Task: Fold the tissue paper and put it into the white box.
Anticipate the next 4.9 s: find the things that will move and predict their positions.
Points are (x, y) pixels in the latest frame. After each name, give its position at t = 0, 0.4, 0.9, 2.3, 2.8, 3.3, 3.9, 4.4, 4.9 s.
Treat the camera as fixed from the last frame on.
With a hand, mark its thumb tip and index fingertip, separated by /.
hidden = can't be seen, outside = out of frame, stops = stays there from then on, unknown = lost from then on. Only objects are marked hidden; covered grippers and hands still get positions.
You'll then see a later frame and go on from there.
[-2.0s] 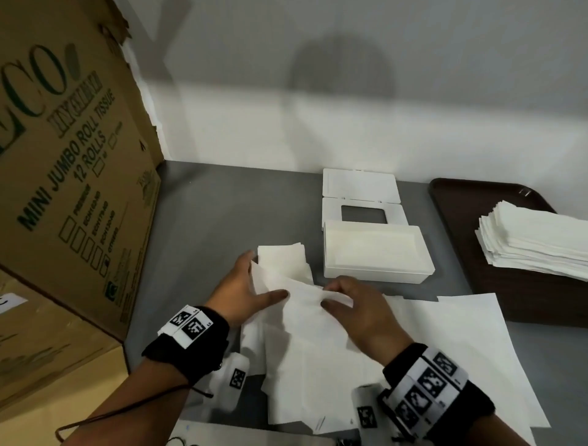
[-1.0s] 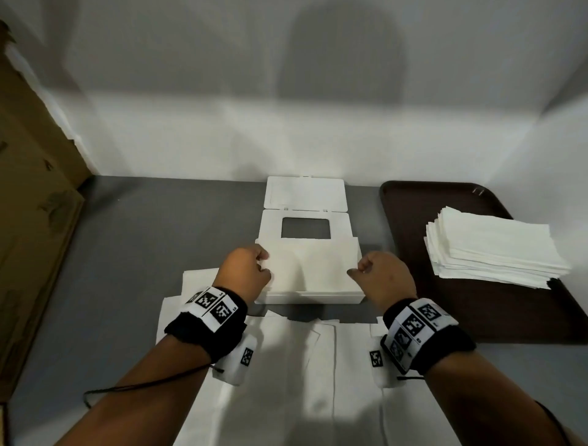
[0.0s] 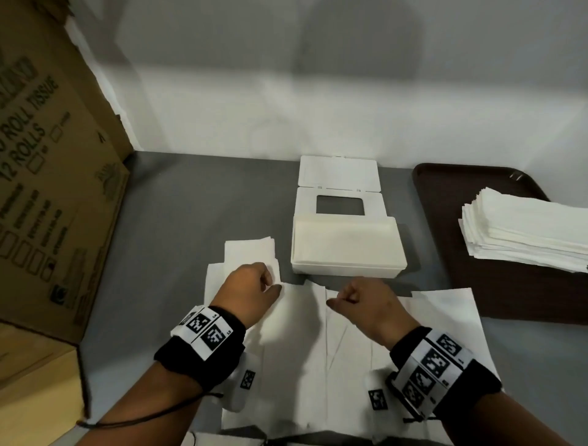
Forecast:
folded white tissue: (296, 354) (292, 353) (288, 350) (353, 238) (351, 238) (342, 242) stops
folded white tissue: (248, 256) (248, 256) (248, 256) (248, 256) (248, 256) (248, 256) (254, 304) (255, 298) (275, 265)
left hand: (279, 283)/(269, 285) (282, 327)/(265, 309) (284, 323)/(264, 298) (305, 235)/(297, 224) (307, 245)/(296, 214) (267, 252)/(257, 249) (240, 317)/(219, 309) (228, 288)/(219, 299) (257, 239)/(260, 234)
right hand: (327, 298)/(342, 307) (307, 319)/(328, 317) (309, 319)/(319, 328) (394, 228)/(404, 235) (383, 232)/(392, 231) (337, 248)/(347, 248) (263, 312)/(286, 312) (272, 288)/(271, 292) (296, 310)/(291, 300)

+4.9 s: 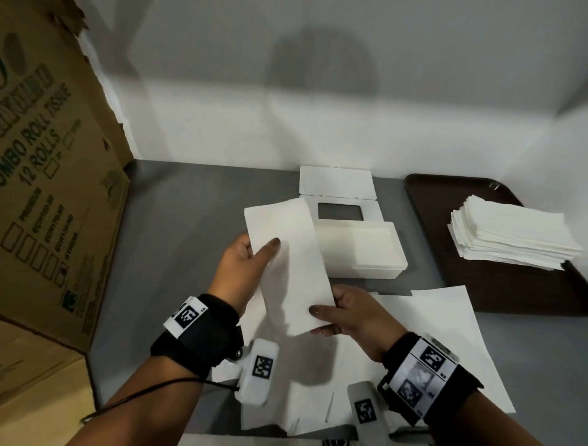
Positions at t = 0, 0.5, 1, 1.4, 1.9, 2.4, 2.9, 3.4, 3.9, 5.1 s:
folded white tissue: (290, 267) (358, 245) (352, 245) (353, 245) (353, 245) (353, 245) (353, 245) hidden hidden hidden
folded white tissue: (321, 341) (321, 341) (321, 341) (321, 341) (321, 341) (294, 351) (302, 317) (349, 245) (363, 240) (356, 243)
left hand: (275, 241)/(276, 236) (314, 234)/(302, 220) (314, 249)/(312, 235) (320, 248)/(310, 241) (277, 289)/(270, 289) (291, 329)/(275, 307) (307, 311)/(296, 297) (303, 253)/(301, 252) (319, 230)/(314, 231) (303, 283)/(298, 284)
right hand: (312, 308)/(305, 300) (396, 242)/(393, 239) (382, 237)/(391, 238) (382, 241)/(394, 217) (325, 303)/(332, 293) (309, 323)/(322, 298) (324, 287)/(328, 290) (395, 242)/(391, 240) (400, 244)/(410, 241) (345, 303)/(350, 291)

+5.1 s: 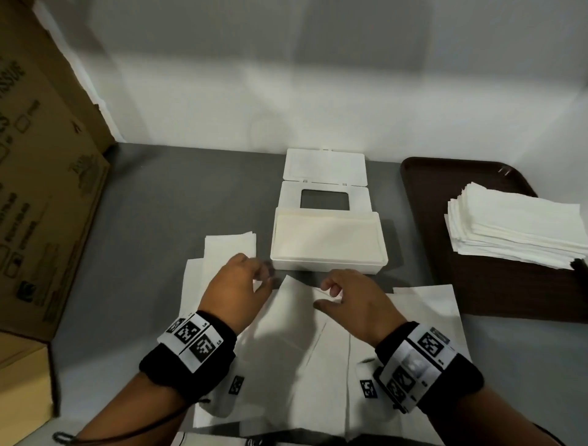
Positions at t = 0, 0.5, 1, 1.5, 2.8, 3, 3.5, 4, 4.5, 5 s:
folded white tissue: (285, 336) (289, 338) (302, 288) (335, 227) (327, 235) (327, 235) (327, 235) (327, 235) (327, 235) hidden
folded white tissue: hidden hidden (314, 364) (314, 364) (314, 364) (314, 364) (316, 357) (317, 335) (344, 314) (339, 237)
left hand: (269, 278)/(264, 280) (269, 333)/(260, 305) (293, 314)/(279, 274) (279, 233)/(270, 210) (289, 259)/(284, 255) (296, 302)/(293, 290) (303, 339)/(289, 308) (310, 318)/(291, 316) (318, 299)/(308, 299) (284, 230)/(276, 215)
right hand: (312, 301)/(319, 288) (302, 323)/(319, 297) (325, 282)/(334, 283) (393, 233)/(392, 244) (361, 277)/(372, 278) (343, 308)/(356, 305) (328, 328)/(353, 338) (333, 318)/(329, 308) (372, 280)/(373, 282) (387, 226)/(390, 230)

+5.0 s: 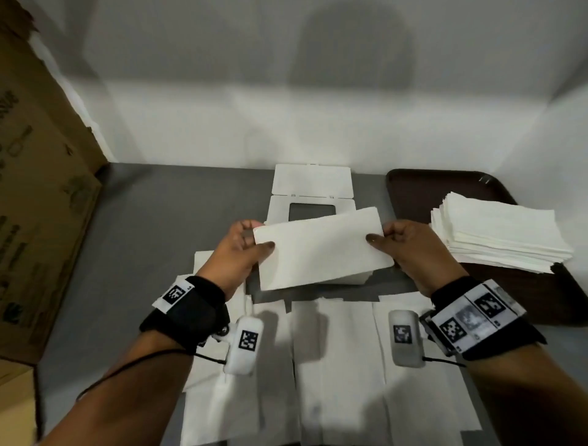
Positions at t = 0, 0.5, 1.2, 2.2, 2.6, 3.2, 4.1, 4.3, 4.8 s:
folded white tissue: (322, 248) (320, 245) (317, 248) (307, 252) (307, 252) (307, 252) (307, 252) hidden hidden
folded white tissue: (202, 260) (202, 260) (202, 260) (209, 300) (202, 294) (215, 307) (267, 280) (299, 263) (323, 239)
left hand: (270, 244)/(262, 229) (284, 241)/(277, 232) (275, 242)/(264, 230) (215, 317)/(193, 309) (200, 302)/(186, 315) (201, 301)/(195, 303) (253, 257)/(264, 256) (276, 259)/(273, 233) (276, 236)/(272, 230)
right hand: (368, 236)/(371, 240) (358, 239)/(369, 238) (351, 245)/(364, 229) (229, 316)/(248, 329) (220, 313)/(236, 320) (231, 327)/(236, 326) (298, 269)/(297, 259) (334, 248)/(331, 240) (359, 239)/(367, 231)

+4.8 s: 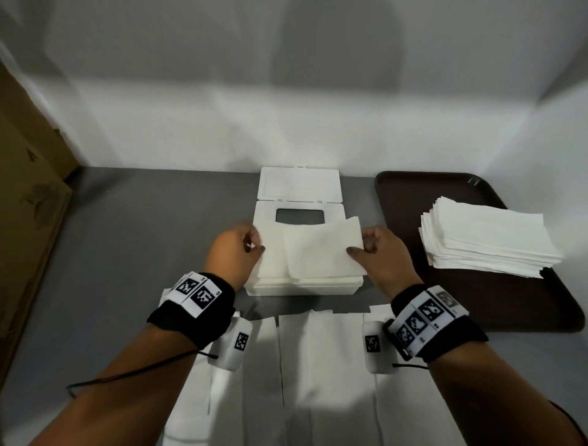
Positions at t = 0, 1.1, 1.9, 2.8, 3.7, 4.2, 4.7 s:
folded white tissue: (311, 250) (303, 254) (300, 261) (300, 261) hidden hidden hidden
folded white tissue: (188, 395) (188, 395) (188, 395) (196, 338) (286, 272) (308, 252) (303, 260)
left hand: (261, 247)/(256, 241) (298, 272)/(287, 246) (181, 317)/(166, 313) (177, 353)/(158, 333) (240, 304)/(236, 295) (257, 250)/(251, 239) (261, 262)/(258, 255)
right hand: (349, 248)/(357, 240) (316, 274)/(310, 250) (230, 330)/(240, 332) (175, 336)/(191, 343) (302, 259)/(305, 251) (348, 255)/(356, 254) (342, 263)/(350, 245)

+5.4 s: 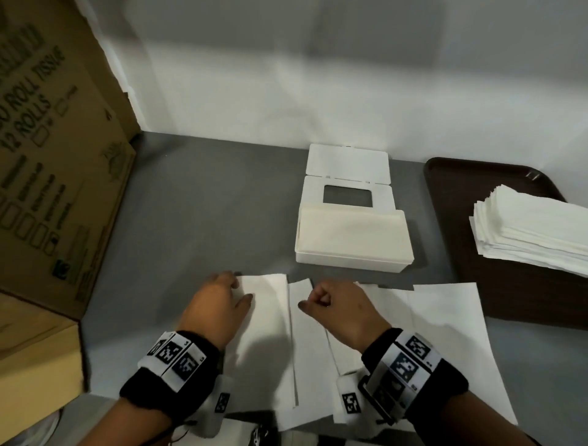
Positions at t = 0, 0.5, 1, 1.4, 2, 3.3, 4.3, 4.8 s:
folded white tissue: (261, 340) (262, 341) (259, 341) (267, 334) (350, 288) (352, 234) stops
folded white tissue: hidden hidden hidden hidden (320, 345) (320, 345) (306, 358) (300, 361)
left hand: (252, 295)/(239, 289) (251, 328)/(238, 293) (246, 317)/(231, 279) (263, 309)/(259, 250) (338, 256)/(335, 242) (313, 233)/(310, 221) (290, 325)/(282, 285) (289, 329)/(280, 282)
right hand: (300, 300)/(312, 306) (266, 320)/(288, 322) (260, 322)/(276, 336) (267, 317)/(270, 321) (362, 284)/(365, 284) (390, 234)/(396, 220) (313, 370)/(338, 345) (320, 365)/(337, 353)

